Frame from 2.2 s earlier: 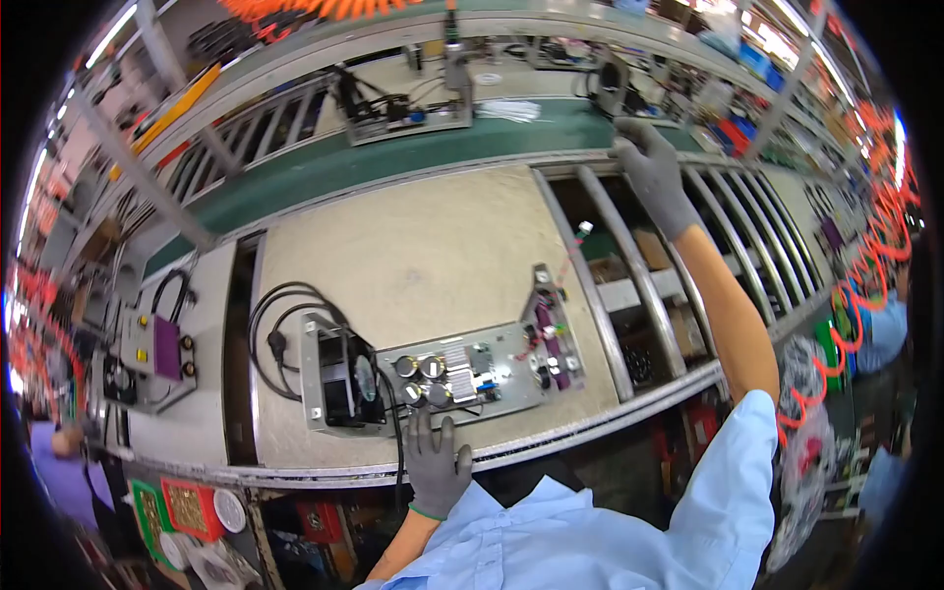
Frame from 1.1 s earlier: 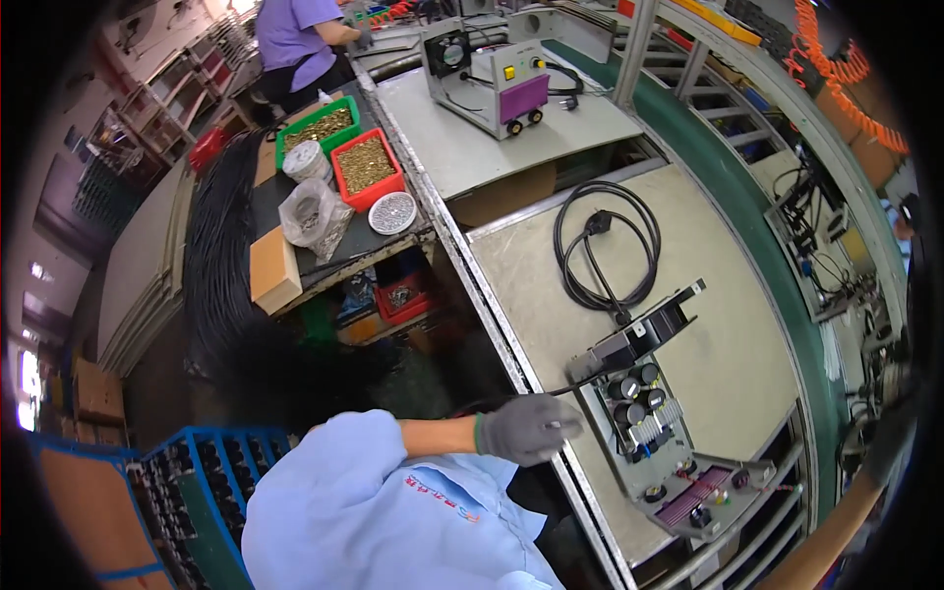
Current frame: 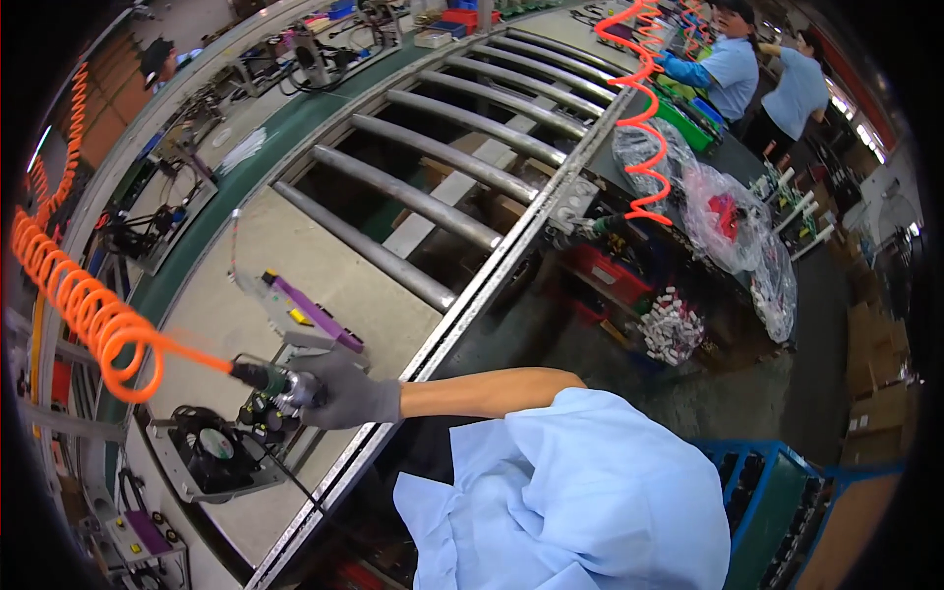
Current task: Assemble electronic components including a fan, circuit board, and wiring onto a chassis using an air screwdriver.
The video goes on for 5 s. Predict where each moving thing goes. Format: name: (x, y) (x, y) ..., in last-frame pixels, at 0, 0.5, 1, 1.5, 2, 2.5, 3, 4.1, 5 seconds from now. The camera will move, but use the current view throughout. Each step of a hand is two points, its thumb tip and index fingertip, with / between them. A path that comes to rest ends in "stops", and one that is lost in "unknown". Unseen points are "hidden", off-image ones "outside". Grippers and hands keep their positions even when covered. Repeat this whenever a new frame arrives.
air screwdriver with orange coiled hose: (295, 388) (293, 377) (374, 320) (391, 334) (382, 340) (349, 359) (342, 363) (310, 363) (284, 309)
round white dish of screws: hidden (339, 493) (364, 425) (369, 426) stops
left hand: (252, 577)/(250, 580) (357, 488)/(321, 481) (399, 427)/(348, 409) (400, 427)/(355, 411) (405, 431)/(356, 413) stops
right hand: (304, 411)/(290, 394) (304, 398)/(306, 385) (345, 360)/(340, 342) (356, 365)/(344, 342) (353, 369)/(339, 352) (325, 409)/(306, 381) (318, 409)/(303, 389) (308, 379)/(290, 351) (281, 346)/(271, 336)

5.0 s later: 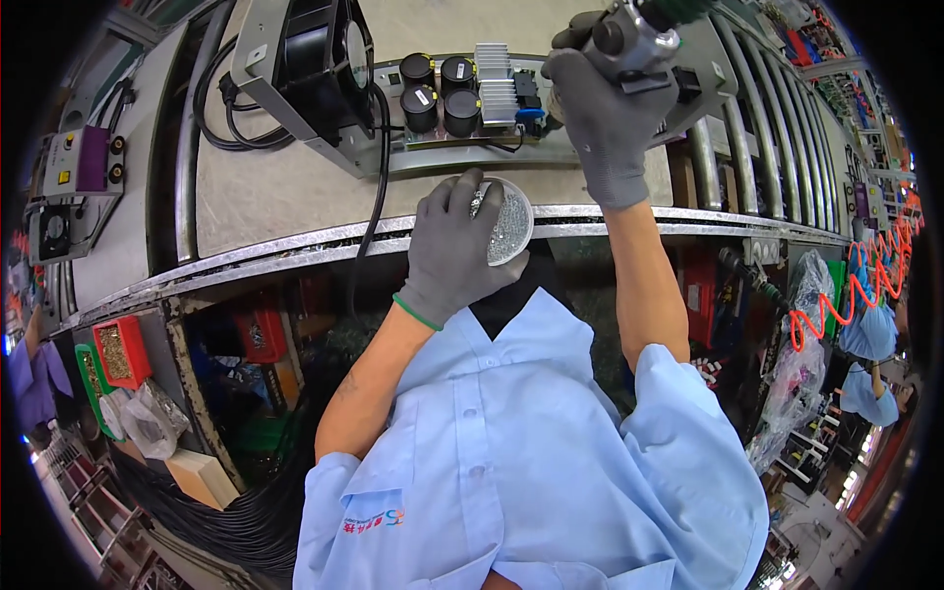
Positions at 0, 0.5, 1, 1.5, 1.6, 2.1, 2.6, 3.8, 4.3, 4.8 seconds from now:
air screwdriver with orange coiled hose: (622, 41) (626, 40) (668, 126) (584, 120) (589, 109) (439, 16) (414, 18) (579, 91) outside outside
right hand: (553, 55)/(564, 37) (560, 46)/(573, 34) (566, 124)/(582, 88) (508, 144)/(516, 101) (505, 131)/(513, 84) (374, 67)/(375, 48) (365, 56)/(369, 38) (493, 111)/(506, 81) outside outside

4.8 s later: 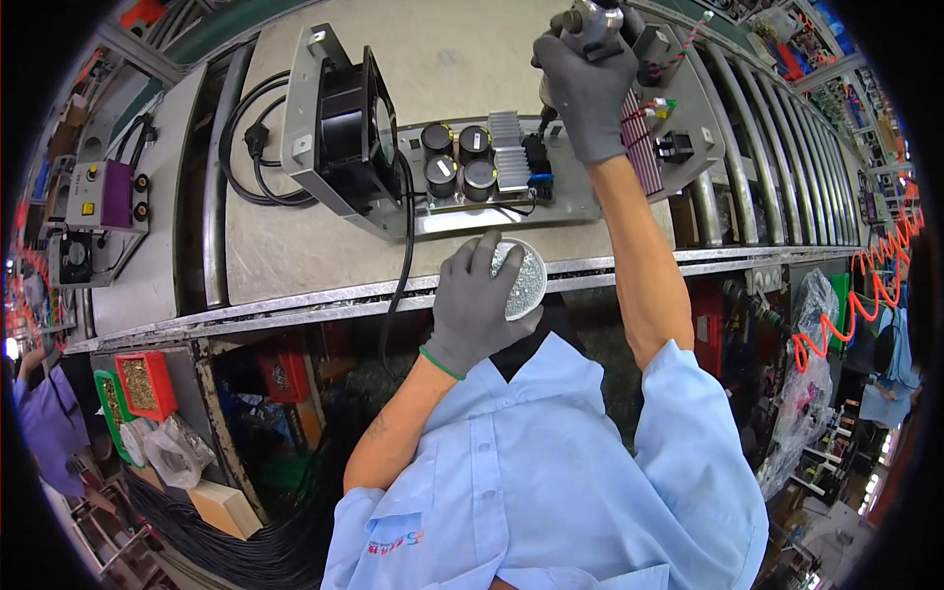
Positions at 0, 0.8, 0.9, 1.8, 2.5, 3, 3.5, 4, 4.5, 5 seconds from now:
air screwdriver with orange coiled hose: (590, 25) (638, 206) (635, 207) (632, 148) (450, 0) (416, 57) (419, 12) (439, 9) outside outside
round white dish of screws: (515, 279) (510, 291) (510, 292) (496, 288) (488, 282) (500, 287) (513, 299) (496, 299) (497, 292) (510, 263)
left hand: (527, 307)/(522, 251) (532, 300)/(519, 247) (532, 301)/(518, 247) (535, 299)/(510, 241) (540, 300)/(517, 245) (533, 299)/(513, 243) (530, 290)/(509, 239) (537, 291)/(513, 239) (537, 297)/(514, 240) (537, 311)/(513, 260)
right hand: (544, 42)/(552, 29) (541, 210)/(566, 170) (542, 211)/(567, 174) (536, 170)/(540, 120) (404, 40)/(404, 25) (384, 41)/(393, 33) (378, 43)/(384, 31) (393, 46)/(398, 35) outside outside

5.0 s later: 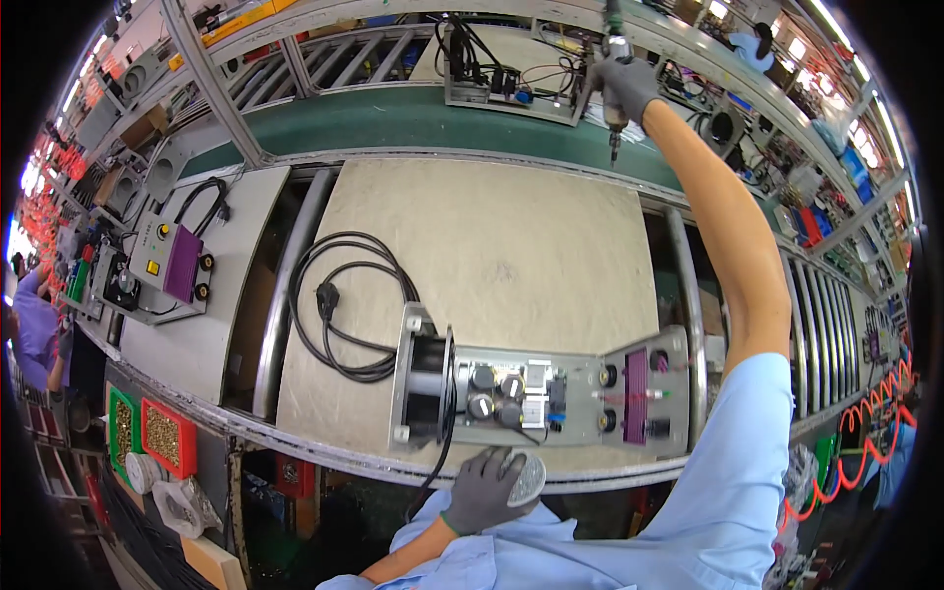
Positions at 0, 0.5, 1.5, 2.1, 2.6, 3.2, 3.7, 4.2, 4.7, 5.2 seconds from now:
round white dish of screws: (521, 478) (524, 477) (210, 455) (210, 467) stops
black power cable with colored wire ends: (444, 450) (444, 450) (444, 450) (444, 450) (418, 481) (504, 445) (544, 470) (505, 503) (481, 524) (473, 535)
left hand: (533, 496)/(523, 458) (536, 496)/(527, 459) (217, 446)/(190, 441) (374, 490)/(362, 475) (371, 535)/(392, 511) (508, 474)/(497, 468) (538, 491)/(534, 467) (574, 446)/(573, 435) (566, 449)/(560, 447) (558, 463)/(553, 470)
right hand: (593, 70)/(597, 80) (592, 85)/(596, 84) outside (460, 480)/(452, 456) (414, 481)/(422, 462) (586, 459)/(580, 427) (579, 457)/(566, 454) (538, 480)/(529, 474) (575, 468)/(588, 438) (575, 458)/(567, 437)

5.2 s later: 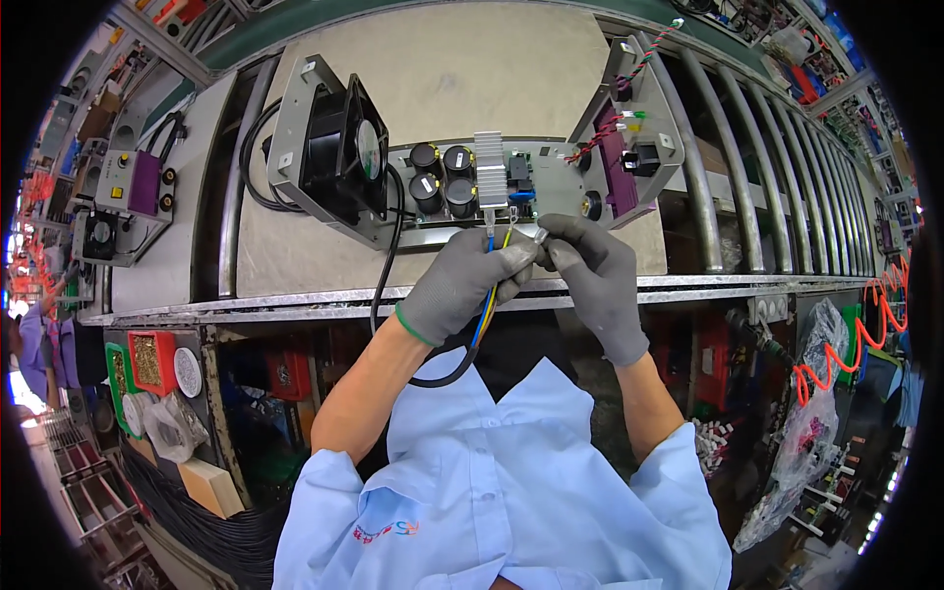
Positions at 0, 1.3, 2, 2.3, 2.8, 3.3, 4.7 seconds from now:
black power cable with colored wire ends: (450, 376) (500, 310) (504, 308) (500, 307) (502, 308) (499, 304) (492, 332)
left hand: (532, 248)/(532, 266) (595, 164)/(591, 184) (603, 160)/(592, 171) (596, 159)/(586, 168) (599, 159)/(590, 169) (589, 141)/(584, 163) (559, 192)/(561, 194)
right hand: (556, 244)/(542, 224) (636, 196)/(646, 178) (639, 191)/(642, 184) (634, 189)/(637, 184) (634, 191)/(637, 180) (633, 192)/(646, 166) (600, 225)/(606, 199)

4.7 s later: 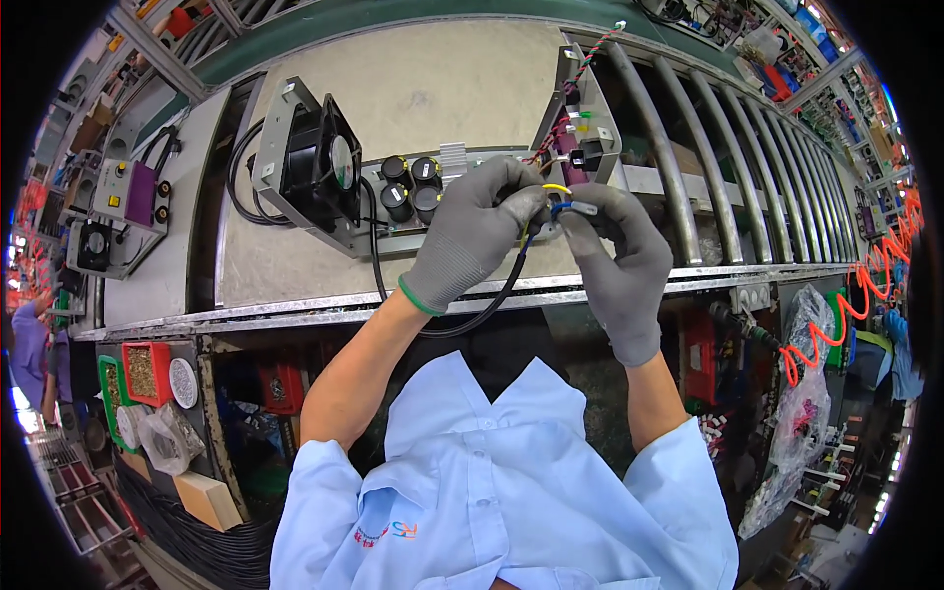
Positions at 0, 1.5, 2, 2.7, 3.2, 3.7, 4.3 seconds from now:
black power cable with colored wire ends: (479, 319) (377, 322) (430, 328) (435, 325) (446, 320) (417, 339) (479, 219)
left hand: (536, 192)/(538, 194) (545, 223)/(551, 203) (517, 178)/(520, 160) (522, 175)/(522, 161) (536, 171)/(535, 157) (423, 346)/(419, 324) (459, 254)/(470, 229)
right hand: (574, 218)/(577, 194) (571, 213)/(564, 210) (562, 197)/(590, 151) (563, 195)/(572, 178) (564, 201)/(579, 174) (538, 236)/(556, 204) (552, 237)/(575, 201)

